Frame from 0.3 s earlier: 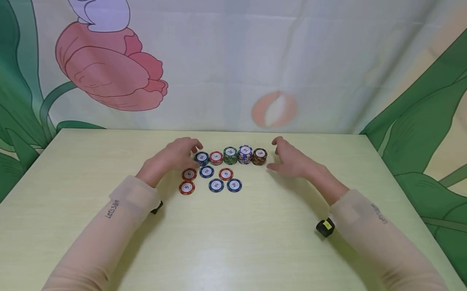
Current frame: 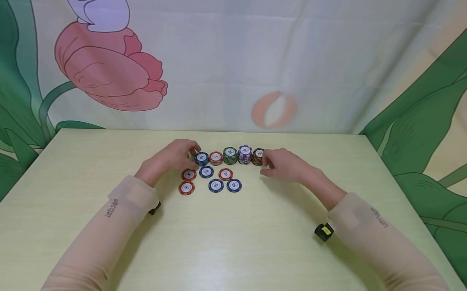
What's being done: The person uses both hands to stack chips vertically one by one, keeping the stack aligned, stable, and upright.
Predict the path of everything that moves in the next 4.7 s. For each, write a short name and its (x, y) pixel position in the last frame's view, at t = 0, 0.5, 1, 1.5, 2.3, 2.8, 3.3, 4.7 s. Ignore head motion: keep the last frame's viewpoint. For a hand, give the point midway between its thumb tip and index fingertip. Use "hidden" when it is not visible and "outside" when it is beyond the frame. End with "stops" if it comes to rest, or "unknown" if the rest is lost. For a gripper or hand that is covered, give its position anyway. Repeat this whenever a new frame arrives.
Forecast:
blue poker chip: (233, 186) (233, 186) (235, 186) (234, 186) (218, 174) (209, 163) (205, 160) (201, 157)
right hand: (254, 167) (233, 180) (230, 184) (231, 185) (216, 172) (208, 164) (205, 161) (204, 159)

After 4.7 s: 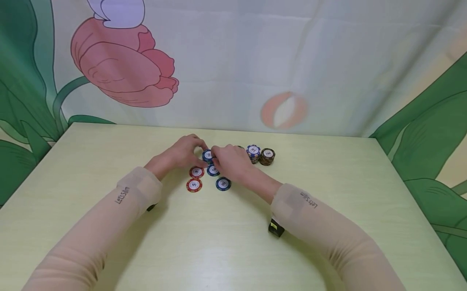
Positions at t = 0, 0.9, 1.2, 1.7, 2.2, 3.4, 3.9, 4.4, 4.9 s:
blue poker chip: (223, 184) (223, 184) (223, 184) (222, 185) (221, 186) (214, 160) (211, 157) stops
right hand: (212, 157) (214, 165) (221, 179) (223, 184) (221, 184) (213, 161) stops

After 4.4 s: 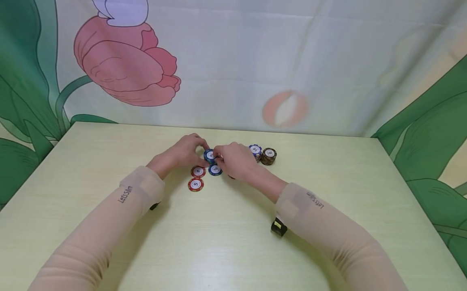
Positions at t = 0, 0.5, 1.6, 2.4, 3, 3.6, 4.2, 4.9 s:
blue poker chip: (215, 170) (215, 170) (215, 170) (218, 171) (218, 171) (218, 170) (216, 156) (212, 154)
right hand: (213, 157) (213, 157) (214, 159) (217, 168) (217, 170) (220, 169) (217, 159) (214, 155)

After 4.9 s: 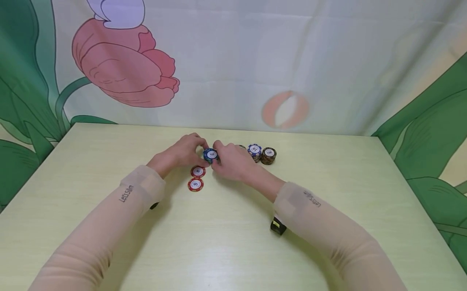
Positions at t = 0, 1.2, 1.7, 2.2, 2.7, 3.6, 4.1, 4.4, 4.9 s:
red poker chip: hidden hidden (233, 173) (234, 172) (234, 172) (228, 165) (227, 161) (226, 158) (225, 157)
left hand: (206, 157) (206, 157) (206, 157) (208, 156) (211, 156) (217, 156) stops
right hand: (213, 156) (214, 156) (225, 160) (231, 172) (231, 172) (226, 164) (226, 161) stops

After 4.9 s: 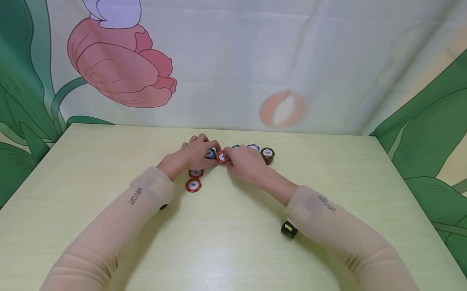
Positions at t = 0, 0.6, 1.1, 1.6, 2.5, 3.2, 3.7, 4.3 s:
red poker chip: (193, 185) (193, 185) (193, 185) (193, 185) (194, 184) (208, 185) stops
left hand: (216, 156) (216, 156) (216, 156) (210, 151) (189, 179) (201, 182) stops

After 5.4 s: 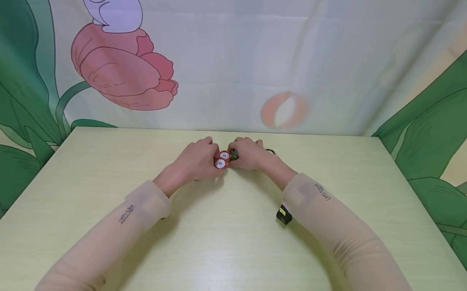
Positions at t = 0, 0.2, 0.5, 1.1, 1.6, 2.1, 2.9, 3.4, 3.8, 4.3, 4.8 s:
red poker chip: (198, 176) (198, 176) (198, 176) (198, 176) (198, 176) (198, 176) (198, 176) (200, 175) (201, 175) (203, 177) (212, 172)
left hand: (216, 164) (218, 162) (219, 161) (219, 159) (220, 158) (220, 156) (195, 171) (197, 173) (197, 173) (199, 176) (206, 172)

